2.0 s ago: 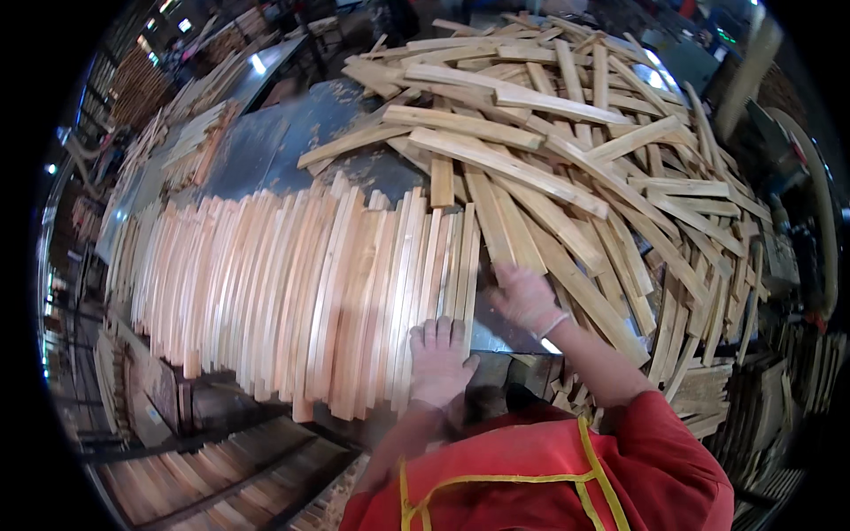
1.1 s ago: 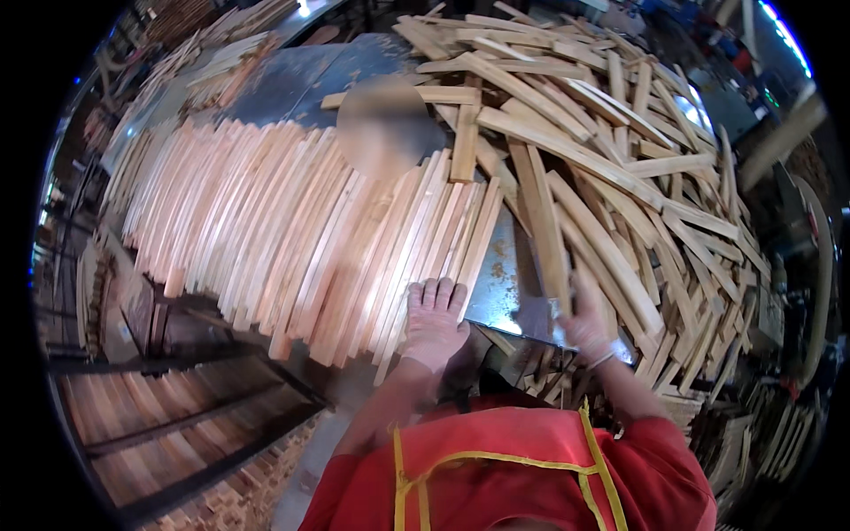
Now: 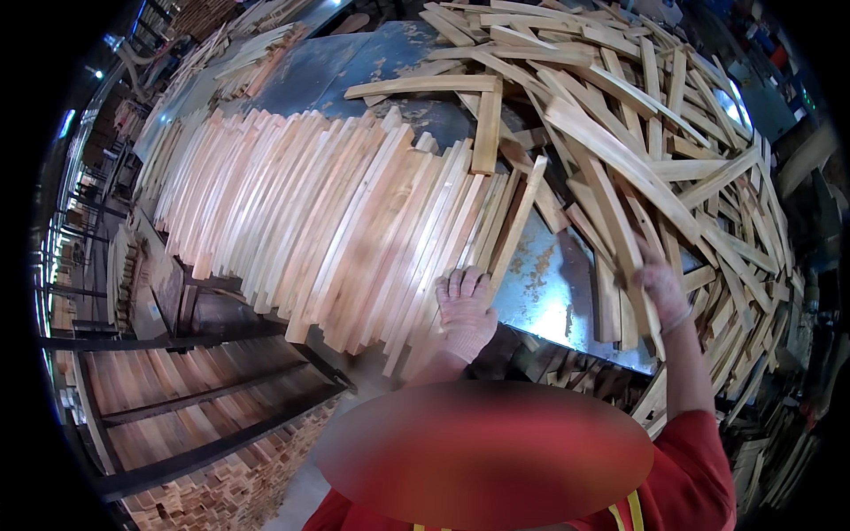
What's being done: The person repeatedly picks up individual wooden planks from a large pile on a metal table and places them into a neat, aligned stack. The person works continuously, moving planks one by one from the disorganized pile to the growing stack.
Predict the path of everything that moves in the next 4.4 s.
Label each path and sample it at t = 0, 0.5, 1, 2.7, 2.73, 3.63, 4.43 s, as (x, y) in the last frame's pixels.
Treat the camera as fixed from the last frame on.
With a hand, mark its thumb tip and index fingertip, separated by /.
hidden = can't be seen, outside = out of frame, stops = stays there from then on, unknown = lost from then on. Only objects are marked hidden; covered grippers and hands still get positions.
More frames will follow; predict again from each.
long tan wooden plank: (618, 232) (503, 275) (491, 277) hidden hidden hidden hidden
pale wooden plank: (526, 170) (526, 170) (528, 168) (533, 249) (533, 249) (533, 249) hidden
long pale wooden plank: (627, 162) (627, 162) (627, 162) (627, 162) (627, 162) (646, 194) (601, 329)
left hand: (491, 307)/(483, 272) (398, 275)/(393, 256) (359, 269)/(341, 242) (499, 336)/(493, 296) (499, 335)/(495, 296) (505, 344)/(512, 307) (493, 340)/(498, 300)
right hand: (629, 283)/(617, 238) (474, 365)/(490, 330) (537, 244)/(549, 217) (566, 272)/(578, 258) (586, 271)/(601, 257) (628, 226)/(642, 202) (591, 343)/(587, 305)

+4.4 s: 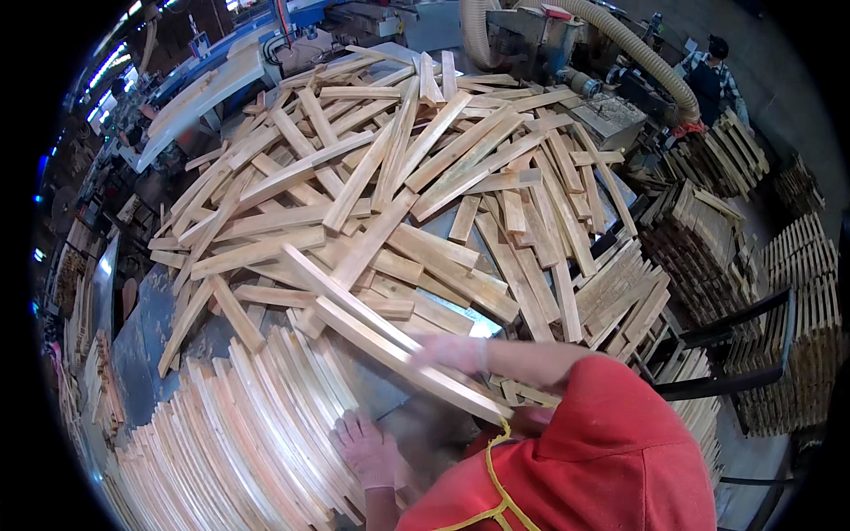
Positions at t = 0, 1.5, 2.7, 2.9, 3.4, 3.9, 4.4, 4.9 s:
long pale wooden plank: (409, 364) (343, 387) (358, 364) (358, 364) (358, 364) hidden hidden hidden
yellowish wooden plank: hidden hidden (332, 312) (358, 309) (395, 386) (388, 373) (402, 350) hidden
bundle of wooden planks: hidden hidden hidden hidden (345, 424) (345, 424) (367, 404) (353, 403)
left hand: (389, 436)/(357, 413) (374, 410)/(332, 407) (376, 386)/(337, 378) (378, 392)/(344, 384) (380, 415)/(350, 406) (369, 509)/(362, 516) (408, 474)/(407, 473) (356, 421)/(337, 429)
right hand: (416, 378)/(390, 358) (363, 316)/(362, 310) (370, 331)/(347, 301) (390, 327)/(375, 297) (439, 431)/(421, 411) (378, 375)/(381, 352) (385, 353)/(389, 333) (381, 363)/(379, 328)

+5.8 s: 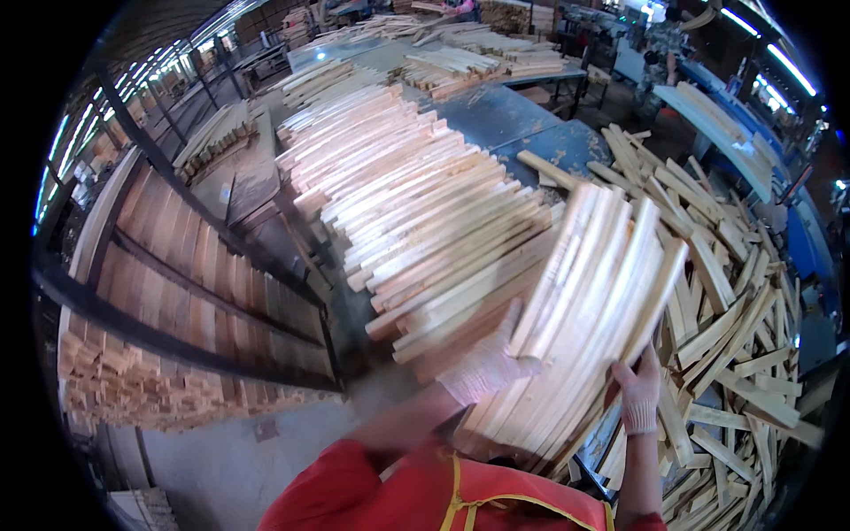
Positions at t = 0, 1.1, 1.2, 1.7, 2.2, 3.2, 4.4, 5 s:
yellowish wooden plank: hidden (445, 214) (466, 214) (517, 250) hidden hidden hidden hidden
bundle of wooden planks: (574, 332) (435, 217) (435, 217) (435, 217) (443, 226) (460, 71) (424, 231) (424, 152)
pinkish wooden plank: (554, 272) (422, 208) (413, 209) (424, 238) (422, 240) hidden hidden hidden
left hand: (538, 364)/(511, 300) (426, 211)/(434, 216) (416, 212)/(422, 214) (429, 240)/(413, 228) (419, 235)/(404, 227) (437, 91)/(413, 69) (426, 238)/(405, 234) (413, 169)/(379, 142)
right hand: (617, 364)/(631, 333) (430, 252)/(448, 235) (461, 253)/(462, 238) (517, 297)/(519, 277) (582, 265)/(582, 266) (512, 90)/(530, 80) (464, 241)/(482, 255) (472, 168)/(513, 145)

